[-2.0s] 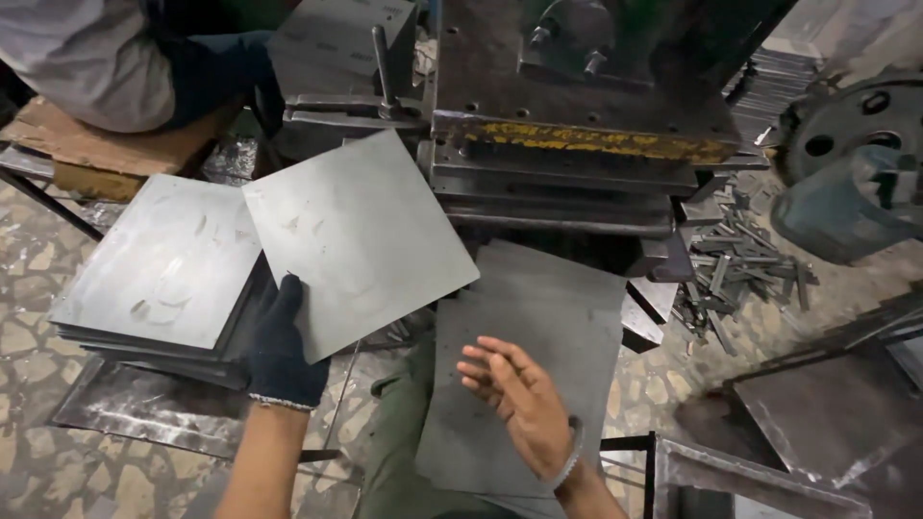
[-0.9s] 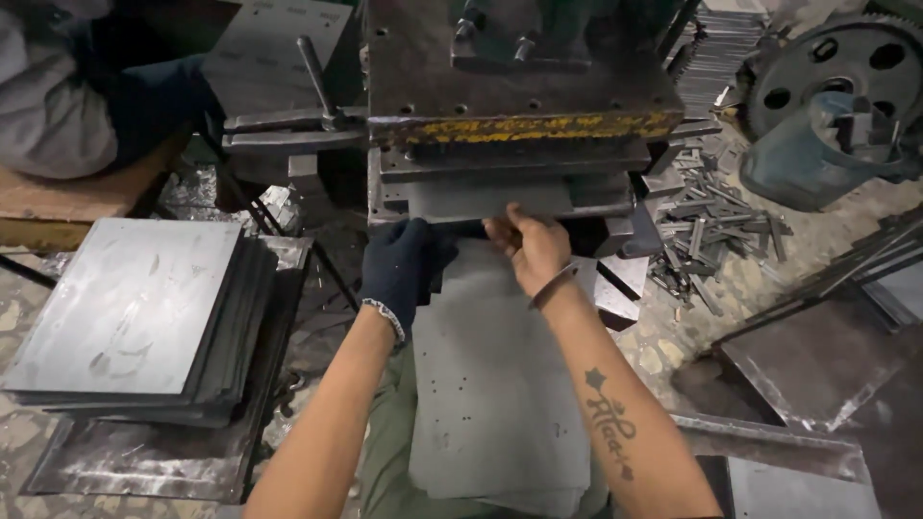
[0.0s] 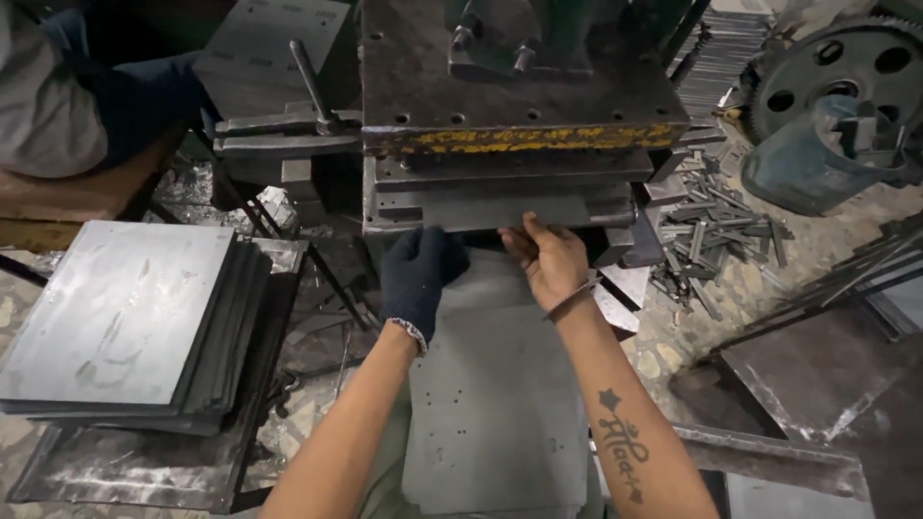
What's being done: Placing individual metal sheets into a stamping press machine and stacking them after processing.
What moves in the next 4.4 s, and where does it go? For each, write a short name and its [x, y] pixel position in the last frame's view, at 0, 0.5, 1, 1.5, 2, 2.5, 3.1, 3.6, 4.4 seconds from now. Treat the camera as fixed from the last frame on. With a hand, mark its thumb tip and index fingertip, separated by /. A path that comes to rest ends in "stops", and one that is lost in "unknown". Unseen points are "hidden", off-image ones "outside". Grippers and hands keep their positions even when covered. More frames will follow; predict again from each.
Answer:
grey metal sheet: [505, 211] [504, 222] [518, 384] [501, 389] [502, 402] [476, 401] stops
grey metal sheet: [110, 311] [110, 311] [110, 311] [110, 311] [110, 311] [97, 327] outside [473, 248] [495, 209]
stack of punched metal sheets: [496, 386] [496, 386] [496, 386] [498, 393] [506, 397] [478, 394] stops
left hand: [435, 230]/[449, 237] [426, 246]/[437, 253] [401, 343]/[413, 350] [464, 327]/[447, 339] [468, 335]/[459, 337] [201, 329]/[121, 310] outside [384, 256]/[399, 254] [421, 224]/[429, 233]
right hand: [531, 218]/[527, 222] [533, 222]/[528, 223] [550, 477]/[543, 470] [576, 439]/[600, 413] [552, 445]/[591, 413] [639, 375]/[650, 355] [487, 395]/[476, 382] [494, 299]/[483, 304] [518, 218]/[513, 221]

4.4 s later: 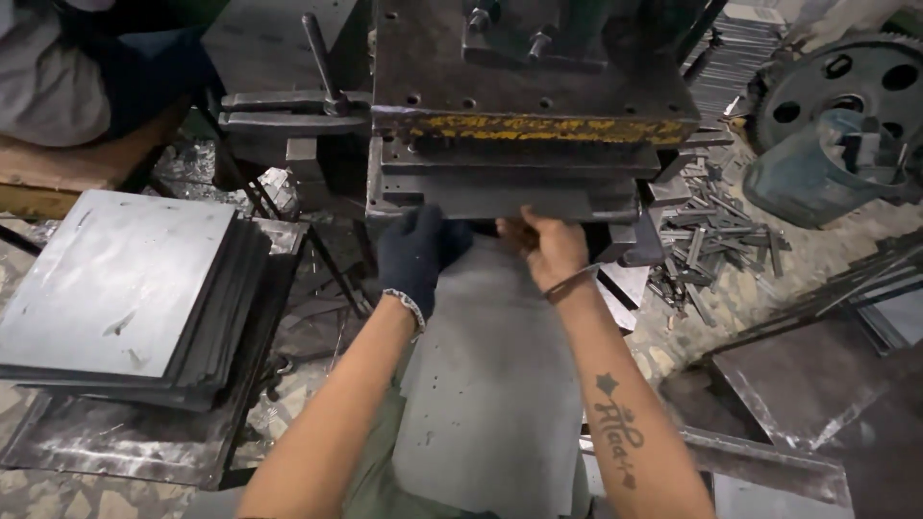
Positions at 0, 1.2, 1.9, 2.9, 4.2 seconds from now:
grey metal sheet: [505, 198] [513, 203] [493, 378] stops
grey metal sheet: [115, 283] [115, 283] [82, 301] [366, 262] [511, 198]
left hand: [431, 208]/[438, 217] [386, 216]/[384, 230] [218, 331]/[143, 302] [318, 341]/[307, 315] [454, 211]/[461, 224]
right hand: [527, 207]/[522, 210] [540, 206]/[533, 209] [542, 409]/[524, 404] [454, 384]/[441, 365] [545, 202]/[545, 206]

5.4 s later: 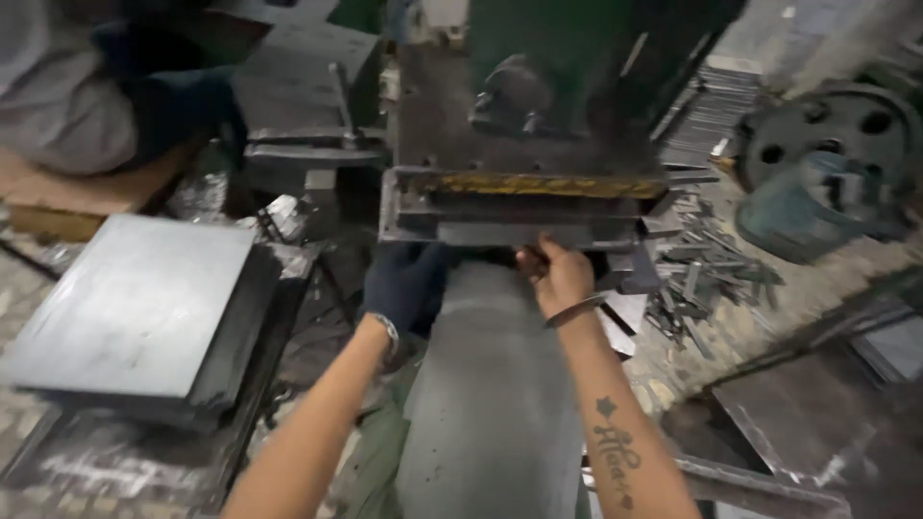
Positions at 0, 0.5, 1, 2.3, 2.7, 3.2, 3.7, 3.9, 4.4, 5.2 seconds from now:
grey metal sheet: [513, 234] [500, 311] [484, 401] [484, 401] [484, 401] [484, 401] [484, 401] [484, 401] hidden hidden
grey metal sheet: [130, 304] [90, 311] [2, 233] [495, 220] [507, 223] [507, 224] [514, 229] [501, 274] [482, 399] [482, 399]
grey metal sheet: hidden hidden [122, 290] [122, 290] [122, 290] [122, 290] [122, 290] [122, 290] [99, 310] [334, 289]
left hand: [438, 244]/[436, 250] [204, 342]/[140, 314] outside [422, 235]/[433, 245] [432, 237]/[446, 239] [432, 240]/[444, 243] [381, 263]/[376, 246] [229, 228]/[237, 227] [220, 361]/[158, 321] [270, 327]/[283, 309]

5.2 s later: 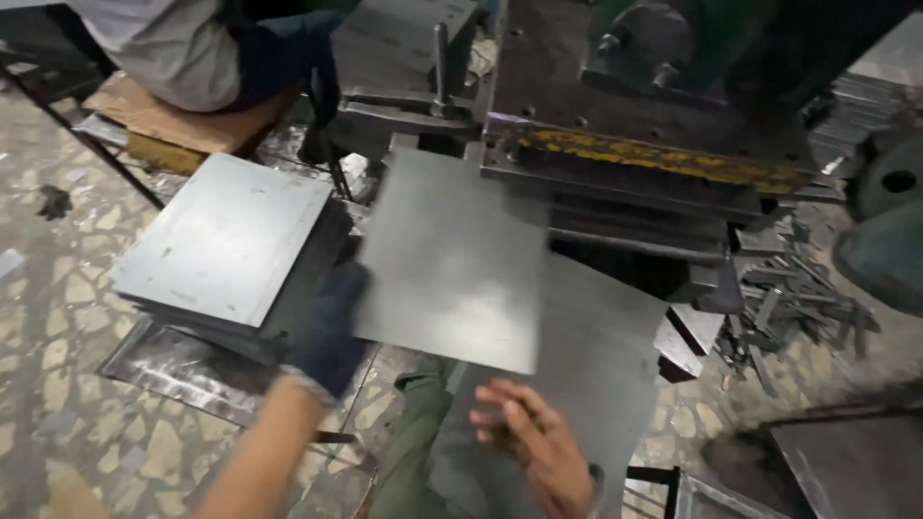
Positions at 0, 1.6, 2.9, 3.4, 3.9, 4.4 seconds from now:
grey metal sheet: [454, 259] [613, 221] [550, 401] stops
grey metal sheet: [224, 238] [224, 238] [228, 245] [388, 239] [581, 246] [593, 218]
left hand: [365, 284]/[377, 269] [532, 225]/[542, 232] [300, 294]/[274, 261] [306, 256]/[318, 254] [504, 246]/[520, 245] [512, 220]/[521, 221]
right hand: [515, 396]/[495, 384] [620, 232]/[609, 235] [551, 468]/[536, 485] [529, 408]/[502, 409] [600, 286]/[590, 286] [606, 231]/[601, 234]

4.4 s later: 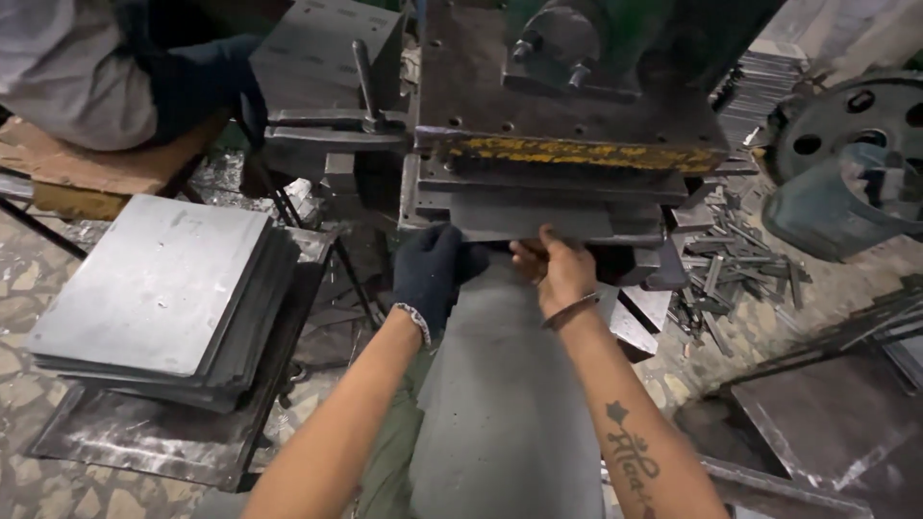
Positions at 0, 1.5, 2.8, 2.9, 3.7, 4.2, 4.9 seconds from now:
grey metal sheet: [531, 218] [541, 222] [520, 395] [514, 400] stops
grey metal sheet: [150, 284] [150, 284] [150, 284] [150, 284] [338, 276] [535, 235] [540, 220]
left hand: [453, 230]/[462, 230] [465, 235]/[475, 235] [132, 232]/[111, 241] [165, 266]/[118, 263] [235, 323]/[251, 314] [450, 249]/[465, 252] [466, 231]/[475, 241]
right hand: [548, 228]/[543, 231] [555, 230]/[549, 234] [548, 487]/[534, 510] [543, 500]/outside [483, 421]/[463, 428] [551, 253]/[541, 257] [558, 227]/[551, 229]

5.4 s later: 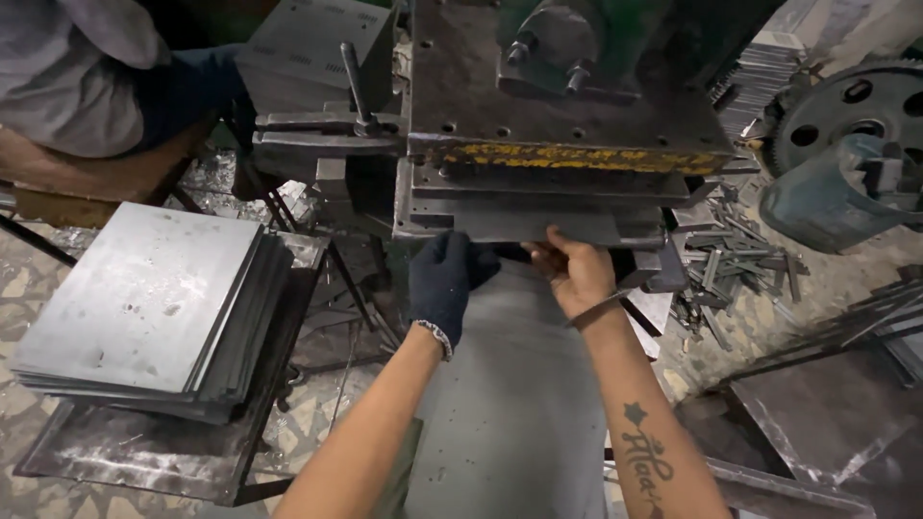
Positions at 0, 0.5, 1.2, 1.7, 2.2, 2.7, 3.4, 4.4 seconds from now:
grey metal sheet: [534, 223] [533, 222] [543, 235] [489, 415] [498, 430] stops
grey metal sheet: [138, 294] [138, 294] [138, 294] [88, 320] [86, 246] [492, 283] [512, 219] [531, 228]
left hand: [460, 236]/[472, 240] [458, 235]/[471, 235] [391, 262]/[389, 256] [182, 353]/[131, 323] [83, 302]/[79, 277] [427, 321]/[419, 281] [442, 234]/[454, 251] [457, 236]/[470, 241]
right hand: [555, 231]/[549, 232] [555, 229]/[548, 229] [567, 246]/[556, 252] [512, 506]/outside [500, 464]/[484, 484] [523, 348]/[499, 353] [534, 228]/[527, 234] [554, 232]/[546, 235]

